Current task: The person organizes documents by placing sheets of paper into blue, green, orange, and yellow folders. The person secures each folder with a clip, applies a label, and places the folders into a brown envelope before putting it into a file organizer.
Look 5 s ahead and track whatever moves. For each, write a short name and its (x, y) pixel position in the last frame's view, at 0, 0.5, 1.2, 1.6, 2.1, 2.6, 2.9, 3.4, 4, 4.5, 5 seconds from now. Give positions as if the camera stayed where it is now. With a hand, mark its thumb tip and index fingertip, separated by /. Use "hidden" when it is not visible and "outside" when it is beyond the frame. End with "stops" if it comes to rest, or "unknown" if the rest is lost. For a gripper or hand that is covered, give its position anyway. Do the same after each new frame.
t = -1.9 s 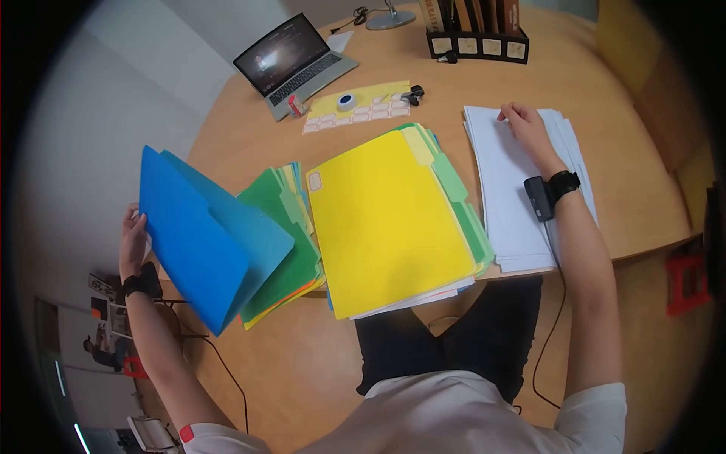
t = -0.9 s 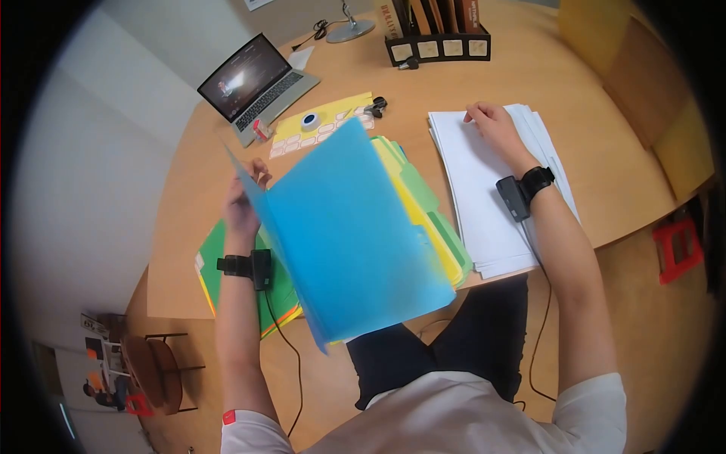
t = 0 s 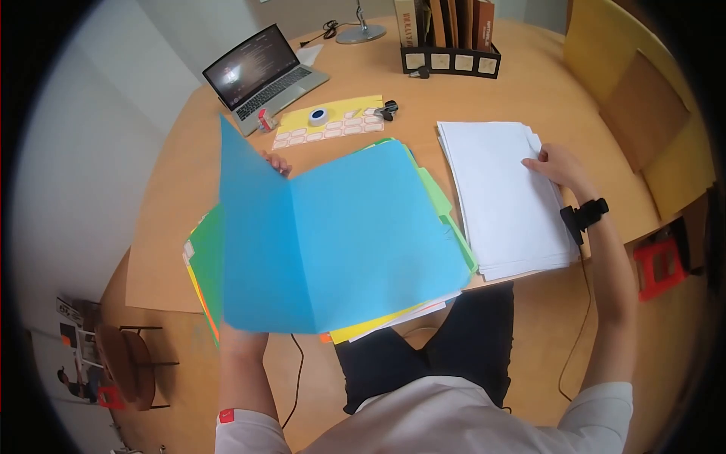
blue folder: (335, 241) (337, 240) (302, 257) (294, 253) (321, 217) (375, 230) (373, 232) stops
white paper sheet: (505, 195) (520, 164) (398, 154) (389, 218) (389, 224) hidden hidden hidden hidden hidden hidden
small black stapler: (387, 110) (387, 110) (387, 110) (387, 110) (387, 110) (388, 110) (364, 107) (337, 155) (369, 111) (375, 112) (375, 112)
left hand: (249, 162)/(260, 162) (254, 164)/(267, 164) (253, 164)/(265, 161) (260, 161)/(271, 156) (287, 162)/(289, 147) (311, 180)/(322, 166) (299, 164)/(319, 166) (287, 153)/(319, 167) (277, 150)/(313, 162) (273, 150)/(312, 162) (269, 150)/(308, 156)
right hand: (528, 161)/(547, 168) (553, 120)/(558, 127) (416, 109)/(414, 122) (404, 158)/(411, 161) (393, 163)/(413, 162) (387, 119)/(394, 99) (364, 118)/(363, 102) (343, 159)/(338, 142) (353, 110)/(362, 92) (323, 135)/(338, 132) (291, 170)/(304, 165)

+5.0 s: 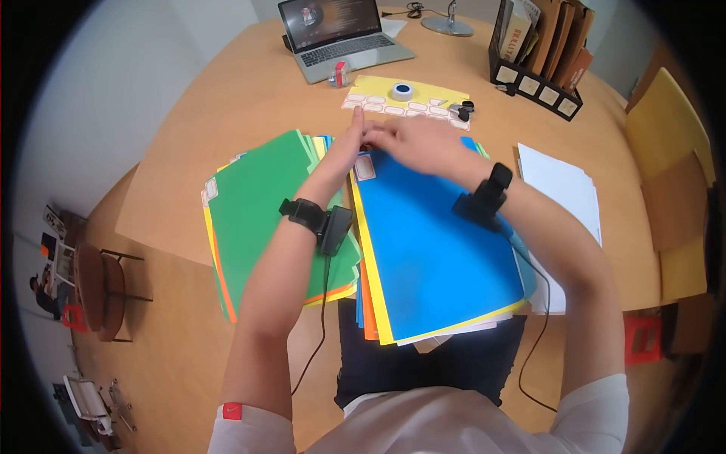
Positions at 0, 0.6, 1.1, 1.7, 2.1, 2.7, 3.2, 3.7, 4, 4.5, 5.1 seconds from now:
green folder: (267, 210) (267, 210) (267, 210) (273, 223) (255, 210) (230, 220) (183, 223) (448, 234) (431, 233) (415, 236) (408, 233)
white paper sheet: (560, 204) (560, 204) (560, 204) (560, 204) (560, 204) (560, 204) (560, 204) (560, 204) (560, 204) (555, 236) (588, 204)
left hand: (357, 106)/(391, 128) (360, 107)/(393, 133) (359, 109)/(376, 112) (250, 194)/(238, 155) (201, 158)/(198, 159) (171, 186)/(167, 188) (190, 112)/(199, 109) (417, 139)/(420, 130) (364, 127)/(373, 109) (344, 109)/(355, 113) (338, 113)/(350, 116)
right hand: (379, 137)/(388, 136) (493, 129)/(490, 142) (568, 157)/(562, 174) (563, 158)/(555, 174) (564, 160)/(556, 175) (562, 160)/(554, 174) (559, 159)/(551, 172) (563, 162)/(554, 173) (557, 161)/(549, 172) (584, 214)/(600, 227) (625, 198)/(623, 202)

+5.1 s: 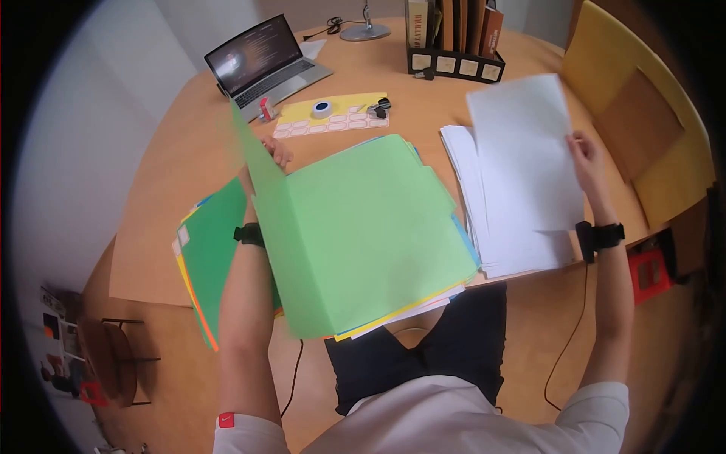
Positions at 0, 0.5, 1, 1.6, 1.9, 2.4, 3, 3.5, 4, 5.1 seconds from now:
green folder: (346, 236) (310, 244) (332, 234) (379, 227) stops
white paper sheet: (528, 157) (410, 199) (392, 222) hidden hidden hidden hidden hidden hidden hidden
small black stapler: (380, 108) (380, 108) (380, 108) (380, 108) (380, 108) (375, 100) (338, 145) (378, 107) hidden (383, 108)
left hand: (259, 147)/(271, 147) (259, 147)/(269, 148) (263, 137)/(278, 148) (316, 169)/(320, 154) (316, 170)/(322, 163) (310, 151)/(320, 161) (294, 135)/(319, 158) (290, 134)/(316, 156) (289, 133)/(317, 155) (289, 135)/(312, 150)
right hand: (566, 137)/(566, 142) (450, 153)/(456, 156) (409, 180)/(420, 182) (418, 113)/(425, 113) (391, 114)/(398, 90) (373, 110)/(379, 96) (344, 156)/(339, 135) (377, 115)/(385, 98) (346, 116)/(357, 111) (329, 129)/(344, 125)

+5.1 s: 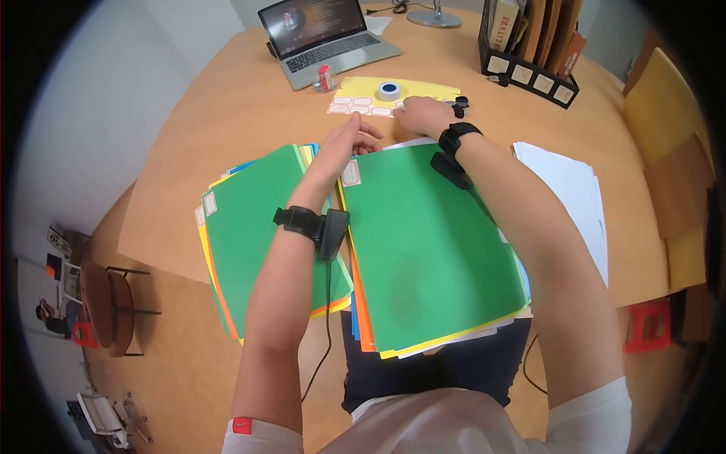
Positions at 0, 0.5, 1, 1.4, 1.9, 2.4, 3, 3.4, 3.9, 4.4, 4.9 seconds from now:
green folder: (256, 229) (256, 229) (256, 229) (256, 229) (273, 242) (259, 243) (242, 248) (232, 237) (383, 246) (451, 240) (432, 250)
left hand: (358, 114)/(379, 137) (338, 107)/(371, 127) (344, 110)/(376, 128) (360, 116)/(372, 119) (257, 189)/(244, 164) (240, 186)/(227, 168) (207, 204)/(195, 200) (172, 179)/(167, 177) (321, 131)/(318, 126) (401, 135)/(393, 130) (322, 113)/(330, 106)
right hand: (396, 115)/(411, 114) (351, 164)/(371, 159) (416, 129)/(419, 135) (566, 152)/(562, 168) (561, 153)/(555, 170) stops

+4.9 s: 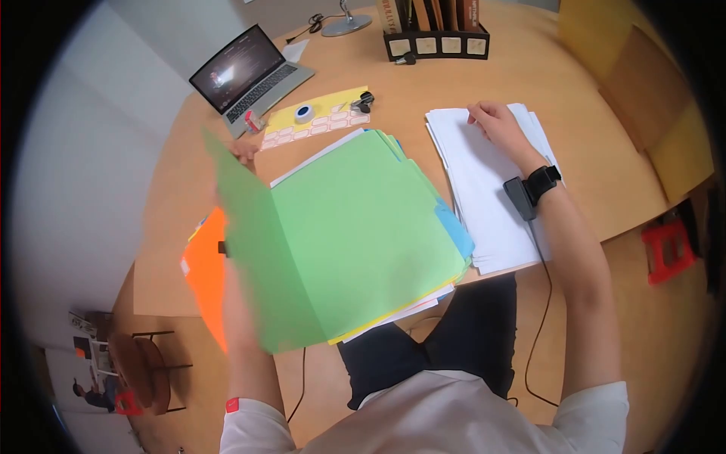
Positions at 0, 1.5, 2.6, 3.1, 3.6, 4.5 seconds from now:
green folder: (335, 241) (277, 263) (364, 234) stops
white paper sheet: (490, 191) (387, 207) hidden hidden hidden hidden
small black stapler: (363, 102) (363, 102) (362, 103) (321, 143) (347, 109) (357, 109)
left hand: (228, 163)/(235, 154) (237, 163)/(243, 170) (299, 172)/(301, 174) (268, 145)/(302, 171) (266, 147)/(301, 171) (261, 146)/(300, 171)
right hand: (470, 107)/(472, 121) (406, 158)/(417, 156) (366, 111)/(371, 86) (329, 152)/(325, 132) (350, 120)/(356, 99) (307, 131)/(330, 124)

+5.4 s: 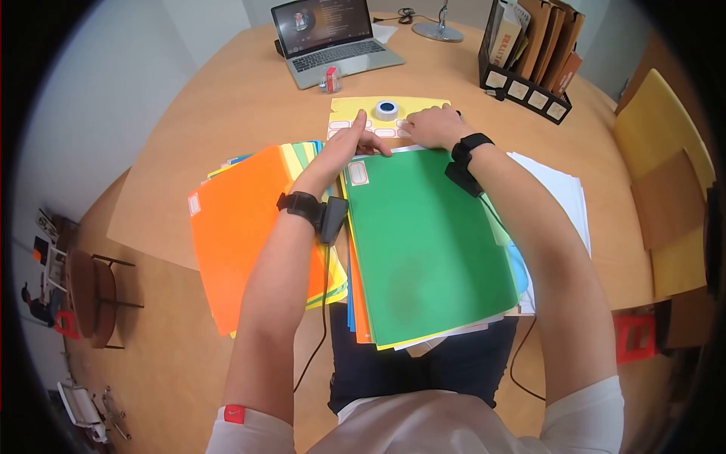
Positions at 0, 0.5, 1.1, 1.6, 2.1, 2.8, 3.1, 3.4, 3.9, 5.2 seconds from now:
orange folder: (247, 227) (247, 227) (247, 227) (247, 227) (257, 236) (253, 200) (418, 230) (442, 238) (440, 244) (437, 238)
left hand: (362, 110)/(388, 155) (353, 108)/(383, 144) (356, 105)/(388, 143) (334, 107)/(336, 108) (224, 205)/(210, 179) (179, 129)/(188, 119) (362, 130)/(358, 125) (405, 149)/(397, 147) (399, 144)/(401, 140) (403, 155)/(398, 140)
right hand: (404, 132)/(412, 129) (363, 173)/(373, 167) (536, 143)/(533, 156) (554, 160)/(547, 173) (552, 161)/(546, 175) stops

